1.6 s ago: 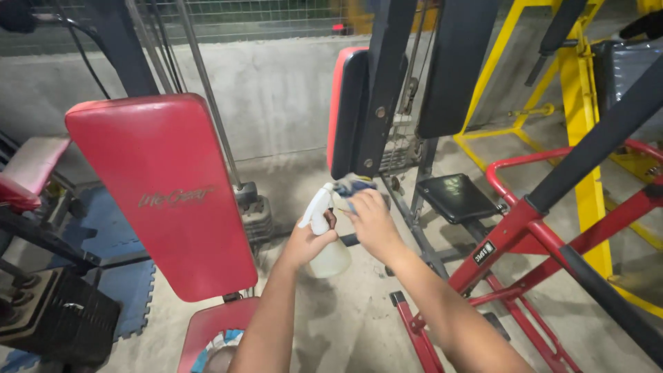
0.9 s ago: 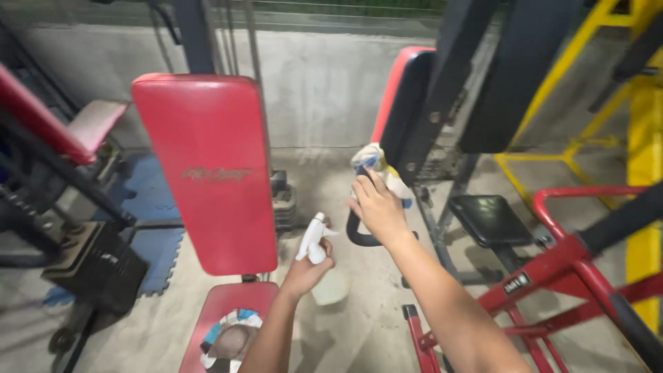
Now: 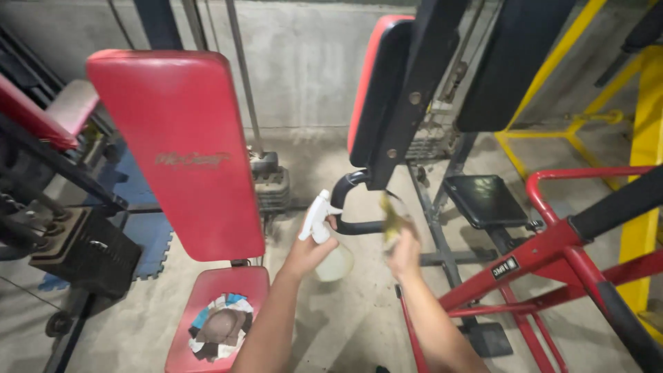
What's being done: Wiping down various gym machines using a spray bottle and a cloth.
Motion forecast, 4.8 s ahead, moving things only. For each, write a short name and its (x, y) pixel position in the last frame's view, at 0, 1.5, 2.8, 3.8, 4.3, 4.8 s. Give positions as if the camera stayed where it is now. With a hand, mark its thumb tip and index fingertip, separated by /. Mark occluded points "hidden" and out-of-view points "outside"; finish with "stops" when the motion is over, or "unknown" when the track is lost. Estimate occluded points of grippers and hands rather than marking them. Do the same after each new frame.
white spray bottle: (326, 240) (398, 359) outside outside outside outside
yellow and blue cloth: (393, 221) (419, 311) (596, 314) (579, 313) (542, 244) (576, 291)
left hand: (335, 240)/(332, 214) outside/(421, 338) outside outside outside/(574, 358) outside/(576, 356)
right hand: (404, 221)/(394, 219) (441, 332)/(424, 316) (598, 353)/(578, 330) (589, 342)/(585, 297) (537, 242)/(546, 242) (577, 268)/(566, 281)

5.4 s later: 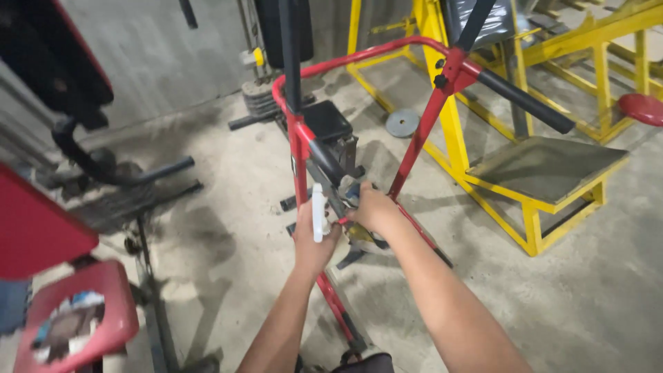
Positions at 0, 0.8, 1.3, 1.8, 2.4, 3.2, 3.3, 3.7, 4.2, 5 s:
white spray bottle: (323, 226) (351, 264) (317, 241) (322, 232) (323, 225) (423, 233) (421, 234) (409, 241) (378, 236) (330, 212)
yellow and blue cloth: (358, 212) (394, 240) (333, 201) (354, 210) (316, 166) (415, 204) (416, 209) (410, 212) (375, 211) (337, 205)
left hand: (339, 225)/(324, 194) (365, 258)/(347, 227) (324, 233)/(295, 212) (337, 228)/(326, 194) (332, 220)/(313, 189) (436, 226)/(418, 201) (438, 232)/(417, 210) (421, 242)/(404, 222) (395, 237)/(376, 221) (343, 214)/(321, 207)
right hand: (347, 216)/(366, 190) (388, 233)/(386, 228) (323, 231)/(315, 223) (354, 214)/(347, 210) (316, 163)/(308, 152) (419, 178)/(400, 190) (420, 186)/(404, 197) (417, 188)/(401, 199) (379, 192)/(366, 204) (332, 189)/(328, 193)

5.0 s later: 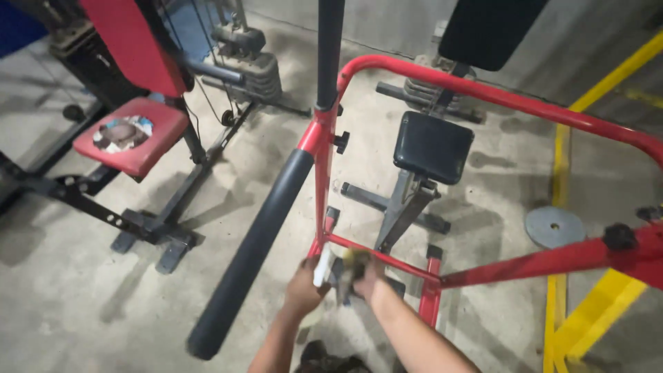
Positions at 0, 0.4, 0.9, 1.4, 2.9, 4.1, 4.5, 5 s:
white spray bottle: (319, 276) (306, 243) (305, 258) (308, 260) (303, 288) (327, 304) (327, 299) (295, 308)
yellow and blue cloth: (351, 271) (339, 170) (321, 230) (332, 195) (326, 223) (347, 267) (408, 287) (311, 287)
left hand: (328, 291)/(318, 261) (318, 246)/(303, 225) (312, 259)/(303, 240) (315, 258)/(309, 239) (311, 290)/(303, 271) (333, 308)/(333, 287) (334, 301)/(335, 284) (307, 309)/(303, 299)
right hand: (365, 251)/(356, 252) (356, 168)/(332, 160) (332, 220)/(323, 214) (345, 203)/(346, 177) (313, 242)/(318, 234) (338, 269)/(335, 254) (403, 295)/(402, 277) (325, 282)/(317, 280)

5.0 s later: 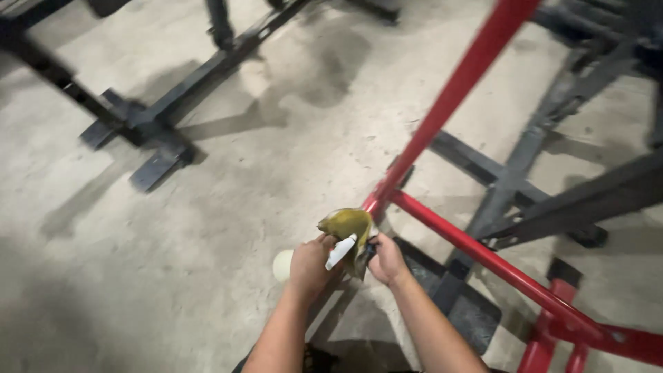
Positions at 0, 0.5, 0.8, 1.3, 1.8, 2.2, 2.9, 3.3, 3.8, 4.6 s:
white spray bottle: (319, 258) (309, 254) (308, 258) (308, 254) (338, 244) (379, 244) (424, 249) (430, 293) outside hidden
yellow and blue cloth: (350, 234) (337, 273) (356, 233) (324, 284) (375, 206) (434, 216) (495, 245) (456, 264) outside hidden
left hand: (338, 264)/(335, 247) (327, 265)/(329, 233) (325, 266)/(329, 236) (325, 264)/(329, 234) (356, 252)/(358, 226) (396, 254)/(406, 230) (427, 264)/(442, 242) (450, 279)/(466, 243) outside unknown
right hand: (373, 233)/(362, 227) (326, 297)/(315, 287) (349, 255)/(348, 236) (309, 312)/(309, 296) (382, 224)/(367, 211) (433, 234)/(423, 207) (482, 260)/(491, 253) (456, 291)/(443, 275) outside/(653, 350) unknown

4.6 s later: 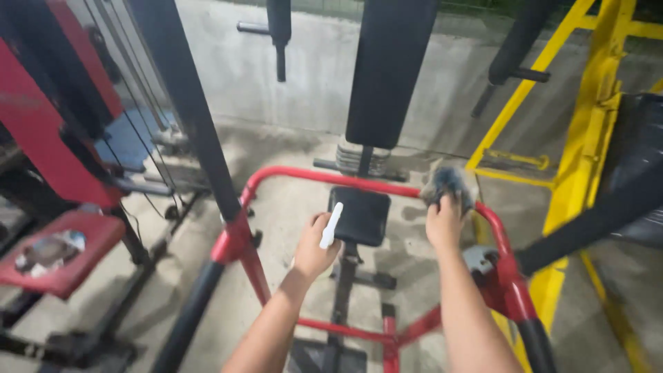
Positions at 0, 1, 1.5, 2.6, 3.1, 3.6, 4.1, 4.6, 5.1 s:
white spray bottle: (326, 236) (345, 199) (382, 213) (373, 217) (353, 215) (275, 203) (284, 212) (356, 246) (450, 349)
yellow and blue cloth: (449, 186) (394, 192) (447, 202) (481, 227) (412, 204) (327, 186) (348, 193) (503, 227) (514, 306)
left hand: (336, 247)/(334, 222) (352, 205)/(352, 176) (390, 219)/(394, 196) (381, 219)/(386, 196) (364, 219)/(369, 190) (288, 206)/(277, 177) (296, 215)/(286, 186) (366, 253)/(367, 219) (467, 364)/(469, 322)
right hand: (436, 207)/(445, 189) (391, 206)/(385, 182) (426, 217)/(426, 192) (474, 223)/(474, 203) (384, 205)/(379, 186) (308, 195)/(302, 173) (347, 201)/(338, 180) (504, 239)/(516, 220) (522, 323)/(524, 311)

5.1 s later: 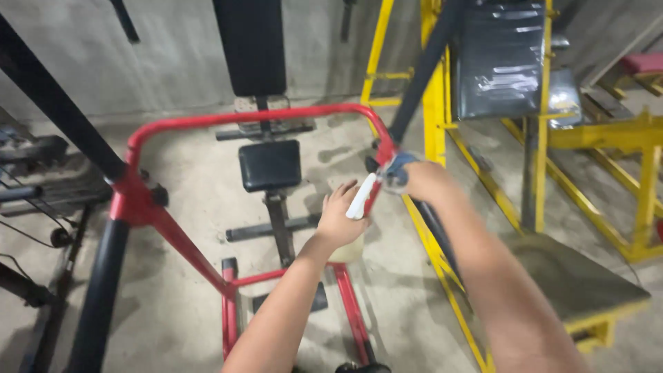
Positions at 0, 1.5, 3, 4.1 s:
white spray bottle: (354, 216) (372, 215) (388, 253) (376, 251)
yellow and blue cloth: (397, 172) (403, 163) (441, 262) (413, 227)
left hand: (368, 220)/(363, 190) (383, 217)/(380, 191) (402, 250)/(400, 221) (389, 249)/(385, 221)
right hand: (404, 182)/(404, 174) (380, 162)/(388, 161) (431, 283)/(429, 248) (414, 247)/(410, 212)

